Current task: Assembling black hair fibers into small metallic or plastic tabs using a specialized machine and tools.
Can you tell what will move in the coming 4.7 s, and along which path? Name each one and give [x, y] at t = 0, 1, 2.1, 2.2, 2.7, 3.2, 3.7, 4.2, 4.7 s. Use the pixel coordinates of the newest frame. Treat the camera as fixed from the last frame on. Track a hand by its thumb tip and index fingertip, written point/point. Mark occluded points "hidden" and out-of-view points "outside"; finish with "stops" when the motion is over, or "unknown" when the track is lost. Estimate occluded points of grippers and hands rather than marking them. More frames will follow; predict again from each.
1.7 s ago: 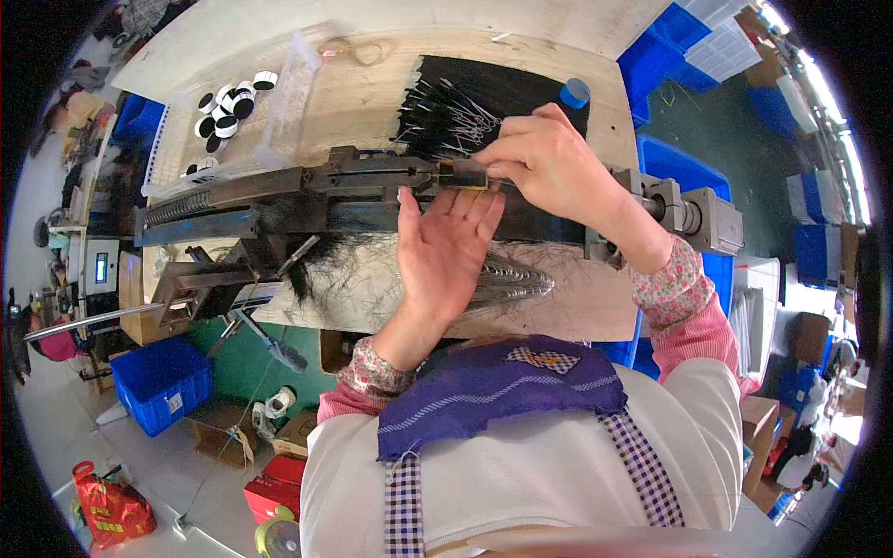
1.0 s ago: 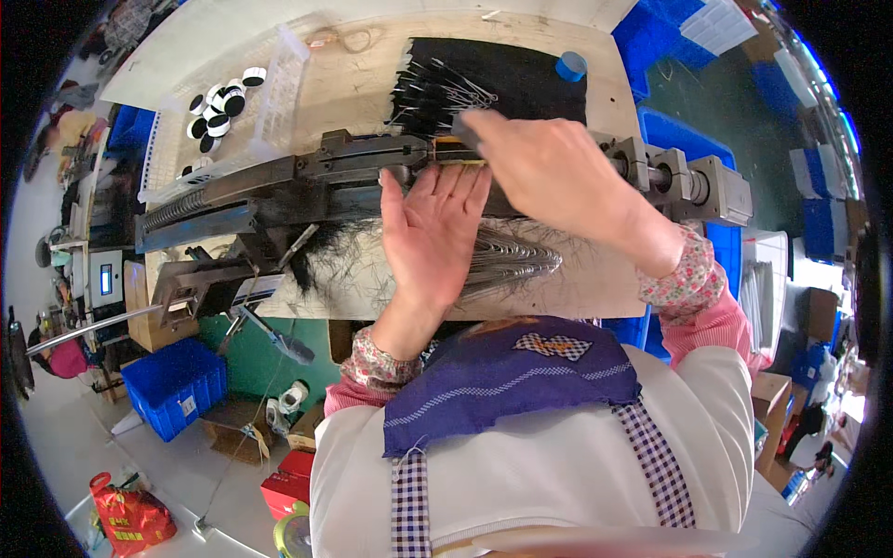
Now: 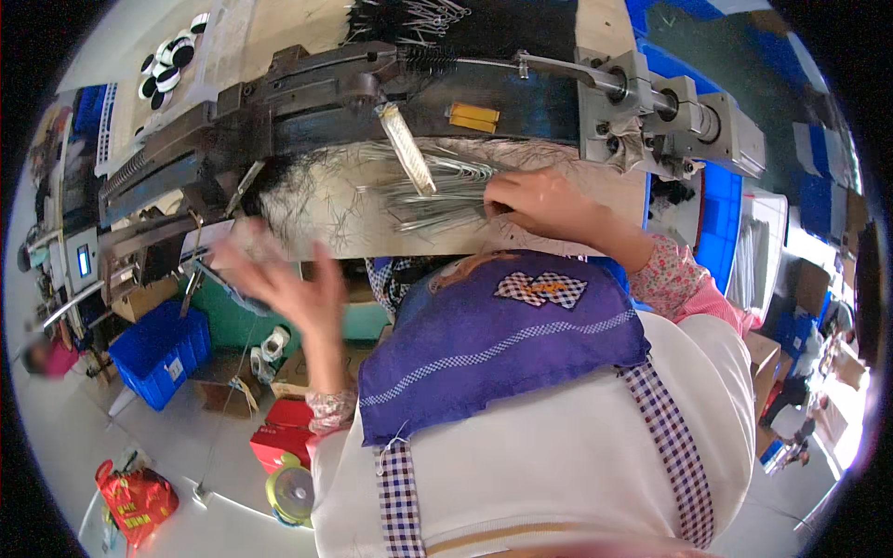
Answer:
small yellow channel tray: [473, 117] [473, 117] [473, 117] [473, 117] [473, 117] [474, 107] [565, 210] [411, 56] [427, 55]
flat grey metal plate: [495, 208] hidden [458, 50] [445, 40] [395, 63] hidden hidden hidden [434, 16]
silver clamp lever handle: [407, 149] [407, 149] [407, 149] [407, 149] [371, 147] stops
wire stem with black bristles: hidden hidden [434, 53] [401, 53] [373, 65] [424, 58] [424, 58] [431, 63] [440, 58]
left hand: [298, 246]/[253, 224] [394, 178]/[410, 179] [402, 68]/[409, 59] [379, 82]/[381, 62] [404, 127]/[402, 132] [236, 188]/[265, 185] [485, 67]/[493, 93] [423, 65]/[446, 79] [365, 60]/[463, 44]
right hand: [504, 212]/[495, 201] [530, 64]/[521, 52] [458, 65]/[454, 46] [432, 56]/[424, 41] [396, 67]/[393, 55] [476, 96]/[492, 81] [559, 194]/[568, 180] [443, 48]/[427, 42] [458, 21]/[447, 7]

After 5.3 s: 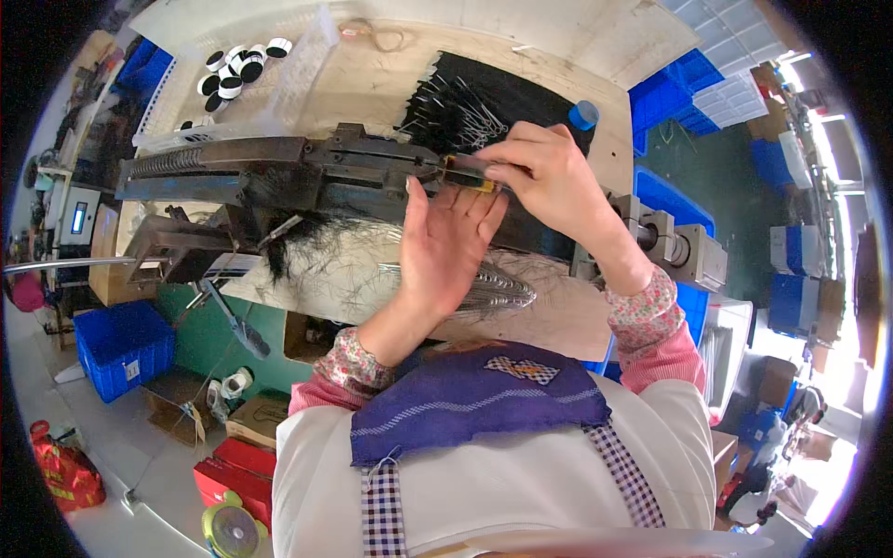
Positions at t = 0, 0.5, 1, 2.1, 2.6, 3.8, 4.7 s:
small yellow channel tray: [469, 176] [463, 165] [466, 174] [493, 223] stops
flat grey metal plate: [472, 163] [459, 179] hidden [532, 289] hidden [506, 199] [491, 171]
silver clamp lever handle: [440, 248] [440, 248] [440, 248] [440, 248] [440, 248] [409, 214] [426, 239]
blue-handled cutter lever: [248, 336] [248, 336] [248, 336] [211, 347] [250, 340] stops
left hand: [406, 176]/[479, 167] [403, 166]/[480, 171] [399, 167]/[455, 192] [222, 334]/[183, 342] [413, 305]/[421, 280] [350, 220]/[371, 234] [440, 194]/[436, 187]
right hand: [497, 171]/[488, 162] [496, 187]/[482, 175] [496, 206]/[502, 186] [524, 293]/[524, 280] [526, 317]/[537, 300] [526, 202]/[524, 196] [480, 184]/[476, 163]

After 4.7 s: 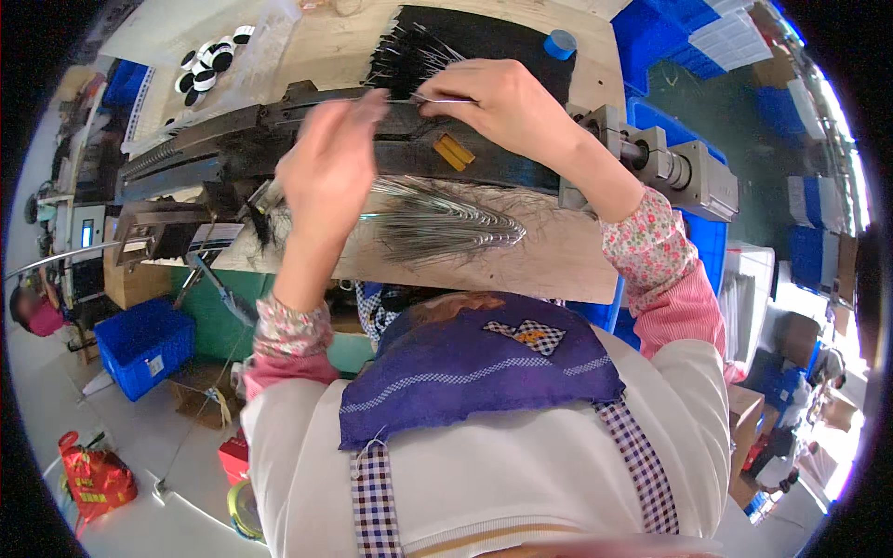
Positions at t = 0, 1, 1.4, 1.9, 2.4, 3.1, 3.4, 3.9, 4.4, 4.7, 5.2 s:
small yellow channel tray: [453, 152] [467, 143] [528, 231] [478, 76] [445, 107] [425, 110] [424, 107] [424, 107] [409, 104] [428, 118] [486, 151]
flat grey metal plate: [444, 99] [517, 183] [540, 213] [503, 138] [459, 67] [430, 99] [427, 101] [426, 91] [454, 164] [467, 202] [483, 252]
wire stem with black bristles: [405, 100] [448, 105] [448, 105] [451, 106] [451, 107] [435, 108] stops
left hand: [392, 130]/[389, 124] [254, 197]/[277, 197] [470, 143]/[477, 171] [432, 109]/[447, 124] [428, 99]/[480, 109] [365, 123]/[438, 108] [367, 116]/[438, 105] [357, 117]/[432, 100] [353, 116]/[400, 134] [379, 112]/[419, 114] [362, 276]/[335, 218]
right hand: [433, 114]/[427, 94] [470, 132]/[482, 118] [526, 222]/[543, 213] [489, 73]/[479, 53] [455, 97]/[446, 96] [462, 100]/[454, 94] [467, 103]/[459, 96] [453, 89]/[444, 82] [457, 130]/[455, 109] [476, 139]/[472, 114] [498, 248]/[489, 234]

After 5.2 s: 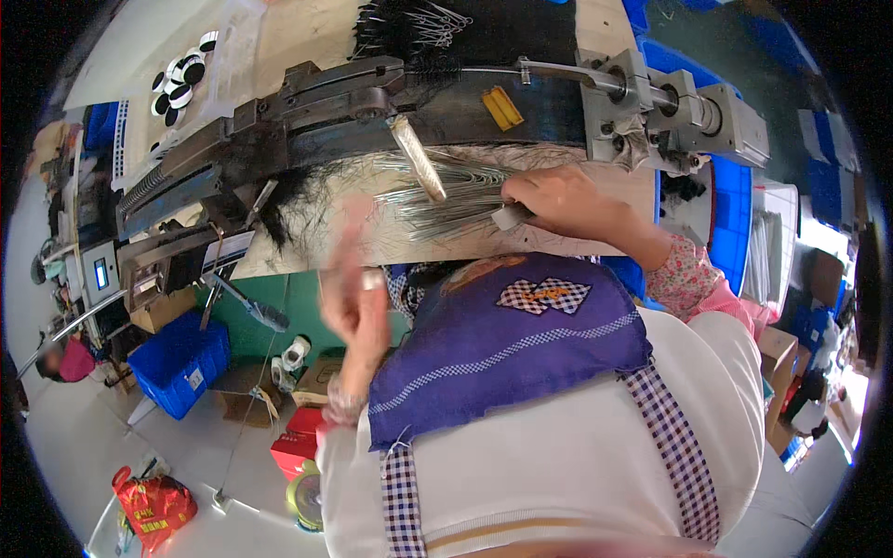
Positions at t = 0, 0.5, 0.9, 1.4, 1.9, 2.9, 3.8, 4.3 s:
small yellow channel tray: [502, 107] [502, 107] [502, 107] [502, 107] [502, 107] [502, 107] [504, 108] [505, 26]
flat grey metal plate: [511, 215] [706, 108] [552, 78] [469, 82] [441, 78] [387, 73] [447, 29] [487, 6]
silver clamp lever handle: [417, 158] [417, 158] [417, 158] [370, 116] [296, 167] [394, 148] [383, 148] [377, 148]
wire stem with black bristles: [453, 70] [453, 70] [453, 70] [434, 66] [435, 18] hidden hidden hidden
wire stem with black bristles: hidden [586, 115] hidden hidden hidden [368, 74] [444, 68] [448, 67]
left hand: [387, 266]/[346, 209] [263, 300]/[228, 318] [402, 199]/[406, 200] [351, 139]/[380, 161] [525, 128]/[522, 139] [414, 143]/[413, 143] [430, 109]/[455, 124] [426, 72]/[448, 89]
right hand: [526, 208]/[514, 196] [656, 100]/[653, 86] [495, 100]/[477, 82] [499, 79]/[475, 61] [476, 24]/[472, 11] [396, 80]/[394, 67] [516, 98]/[521, 87] [537, 24]/[514, 3]

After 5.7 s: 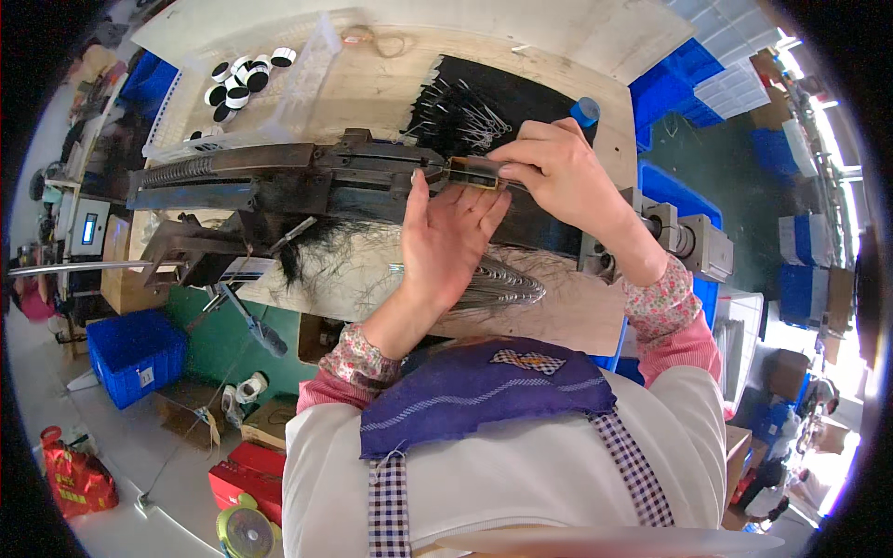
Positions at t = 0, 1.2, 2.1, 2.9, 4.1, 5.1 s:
small yellow channel tray: [474, 174] [472, 172] [502, 203] [501, 223] stops
flat grey metal plate: [483, 165] [493, 151] [509, 304] hidden [505, 160] [458, 162]
wire stem with black bristles: [476, 172] [476, 172] [476, 172] [476, 172] [471, 152] hidden
wire stem with black bristles: hidden hidden hidden [559, 254] hidden [438, 157]
left hand: [415, 170]/[484, 168] [414, 169]/[480, 169] [485, 203]/[498, 203] [261, 316]/[214, 317] [350, 295]/[374, 296] [368, 207]/[408, 216]
right hand: [508, 172]/[501, 163] [514, 163]/[512, 149] [525, 307]/[514, 295] [583, 247]/[584, 243] [530, 173]/[520, 156] [457, 171]/[457, 154]

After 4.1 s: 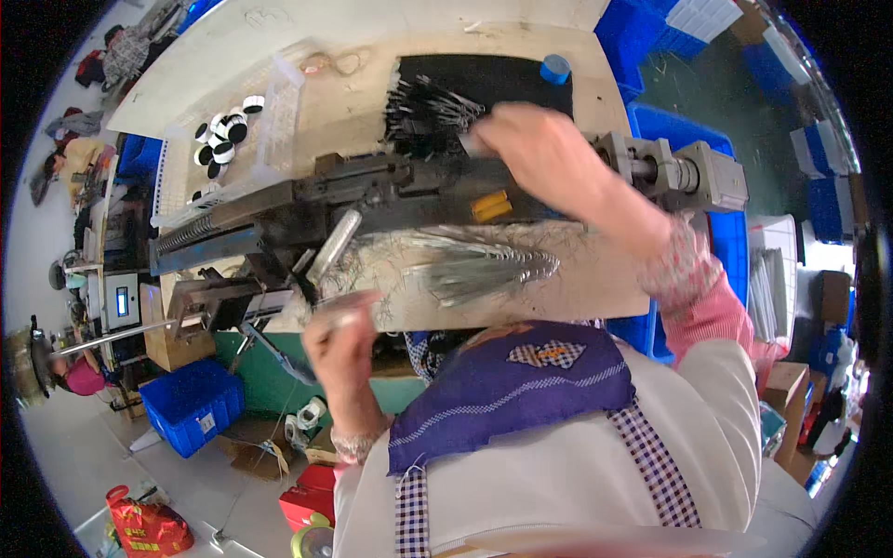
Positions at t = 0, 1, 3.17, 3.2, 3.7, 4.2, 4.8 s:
small yellow channel tray: [491, 206] [491, 206] [453, 146] [442, 150] [461, 159] [476, 161] [449, 166]
flat grey metal plate: [474, 144] [429, 159] hidden hidden [460, 148] [470, 135] [469, 156]
wire stem with black bristles: hidden [412, 160] [433, 164] [432, 166] [432, 171] [444, 166] [444, 166]
left hand: [346, 311]/[371, 307] [356, 224]/[391, 224] [447, 163]/[469, 178] [447, 163]/[468, 178] [455, 170]/[476, 187] [438, 164]/[494, 151] [385, 190]/[450, 158]
right hand: [502, 149]/[488, 135] [430, 167]/[427, 151] [482, 142]/[471, 132] [467, 153]/[458, 145] [476, 159]/[464, 155] [479, 161]/[472, 156] [490, 156]/[485, 148]

